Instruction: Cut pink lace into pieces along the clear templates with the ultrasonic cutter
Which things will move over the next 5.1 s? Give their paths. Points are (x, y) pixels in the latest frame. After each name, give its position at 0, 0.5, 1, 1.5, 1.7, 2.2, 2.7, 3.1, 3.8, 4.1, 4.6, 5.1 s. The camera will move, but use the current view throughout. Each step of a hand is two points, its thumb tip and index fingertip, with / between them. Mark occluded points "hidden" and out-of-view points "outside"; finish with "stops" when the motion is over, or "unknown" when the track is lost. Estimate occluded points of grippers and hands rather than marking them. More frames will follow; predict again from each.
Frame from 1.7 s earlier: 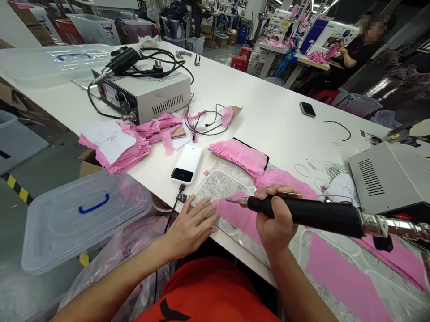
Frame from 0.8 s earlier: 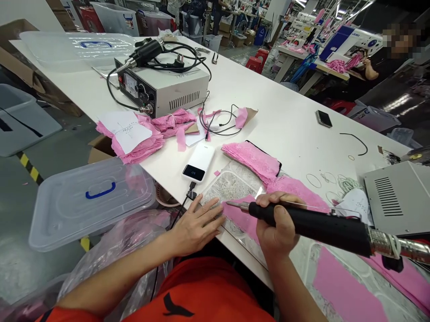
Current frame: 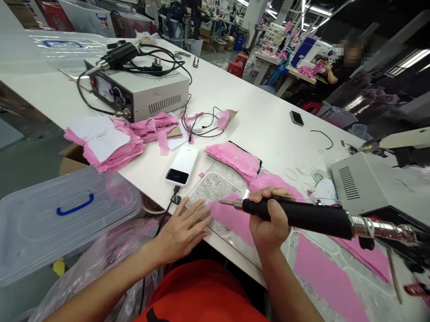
black-handled ultrasonic cutter: (309, 217) (357, 230) (337, 219) (342, 220) (360, 231) (358, 229) (392, 246) (393, 248) (391, 244) (420, 267) (405, 266) (428, 284)
left hand: (203, 230)/(213, 220) (224, 214)/(231, 205) (226, 214)/(233, 206) (227, 212)/(235, 206) (227, 212)/(235, 206) (227, 212)/(235, 206) (232, 214)/(240, 209) (268, 244)/(273, 236) (269, 245)/(273, 237) (267, 253)/(273, 247) (267, 256)/(274, 249) (267, 259)/(275, 252)
right hand: (269, 200)/(273, 197) (318, 208)/(323, 209) (301, 200)/(305, 199) (305, 201)/(310, 201) (318, 209)/(325, 209) (315, 207)/(320, 208) (342, 220)/(348, 221) (342, 221)/(347, 221) (339, 217)/(343, 220) (358, 235)/(361, 233) (350, 239)/(351, 236) (361, 252)/(363, 248)

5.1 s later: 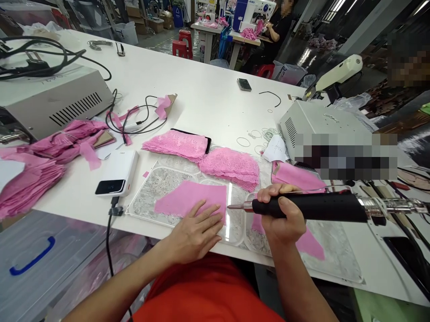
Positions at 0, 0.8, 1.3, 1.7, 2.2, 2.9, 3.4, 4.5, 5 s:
black-handled ultrasonic cutter: (321, 207) (317, 212) (312, 211) (404, 227) (377, 208) (357, 201) (356, 200) outside outside
left hand: (220, 235)/(226, 226) (219, 234)/(226, 225) (219, 232)/(228, 225) (243, 230)/(250, 225) (262, 220)/(265, 211) (261, 220)/(266, 212) stops
right hand: (279, 199)/(281, 195) (276, 205)/(277, 199) (272, 203)/(275, 200) (346, 206)/(348, 201) (333, 191)/(337, 188) (318, 186)/(321, 184) (317, 185)/(319, 185) (391, 220)/(395, 219) (390, 217)/(395, 219)

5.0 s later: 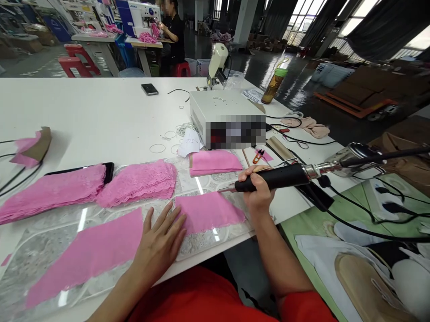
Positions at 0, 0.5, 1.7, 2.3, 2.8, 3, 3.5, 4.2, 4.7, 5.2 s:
black-handled ultrasonic cutter: (279, 177) (288, 181) (330, 206) (316, 201) (310, 197) (307, 196) (295, 190) (291, 189) (272, 183) (265, 183)
left hand: (182, 228)/(188, 216) (179, 242)/(186, 228) (189, 252)/(194, 234) (185, 249)/(193, 235) (184, 250)/(193, 235) (183, 251)/(192, 236) (181, 253)/(190, 238) (183, 258)/(188, 239) (178, 258)/(185, 241) (181, 260)/(185, 241)
right hand: (252, 175)/(256, 175) (258, 179)/(260, 177) (293, 201)/(295, 199) (279, 195)/(281, 190) (274, 194)/(277, 192) (272, 192)/(274, 187) (260, 187)/(263, 183) (256, 186)/(258, 182) (235, 184)/(239, 180) (228, 184)/(232, 179)

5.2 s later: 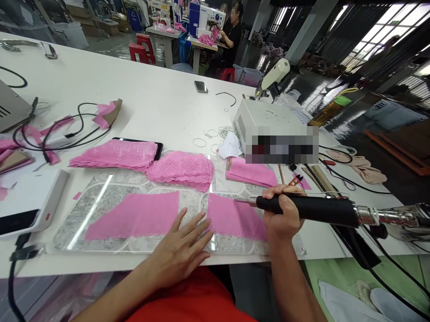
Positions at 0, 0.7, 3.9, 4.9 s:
black-handled ultrasonic cutter: (317, 209) (301, 201) (311, 252) hidden
pink lace piece: (236, 217) (236, 217) (180, 200) (150, 217)
left hand: (209, 250)/(215, 234) (208, 252)/(214, 236) (154, 188)/(150, 193) (90, 233)/(93, 233)
right hand: (280, 196)/(286, 194) (264, 193)/(269, 190) (243, 251)/(242, 240) (173, 237)/(166, 235)

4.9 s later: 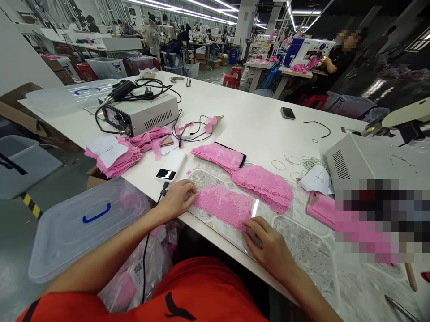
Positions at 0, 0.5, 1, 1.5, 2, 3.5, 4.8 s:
left hand: (195, 195)/(195, 196) (195, 205)/(199, 199) (195, 204)/(199, 200) (195, 204)/(201, 200) (195, 203)/(200, 201) (196, 204)/(201, 200) (198, 193)/(200, 197)
right hand: (247, 231)/(241, 225) (246, 226)/(241, 225) (247, 226)/(243, 229) (249, 228)/(245, 229) (250, 229)/(246, 230) (252, 232)/(249, 234) (253, 225)/(254, 232)

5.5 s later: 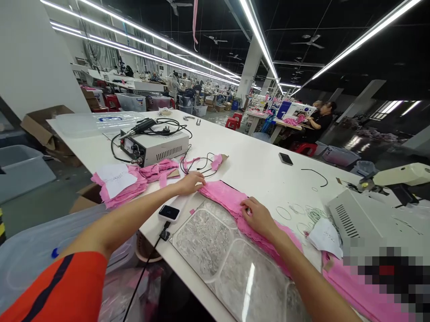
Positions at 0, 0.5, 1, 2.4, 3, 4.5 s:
plain pink mesh piece: hidden hidden hidden (260, 258) (243, 274) (243, 274)
right hand: (246, 209)/(243, 209) (200, 263)/(200, 277) (236, 292)/(236, 299) (293, 285)/(291, 294) (285, 247)/(281, 246) (262, 232)/(261, 224)

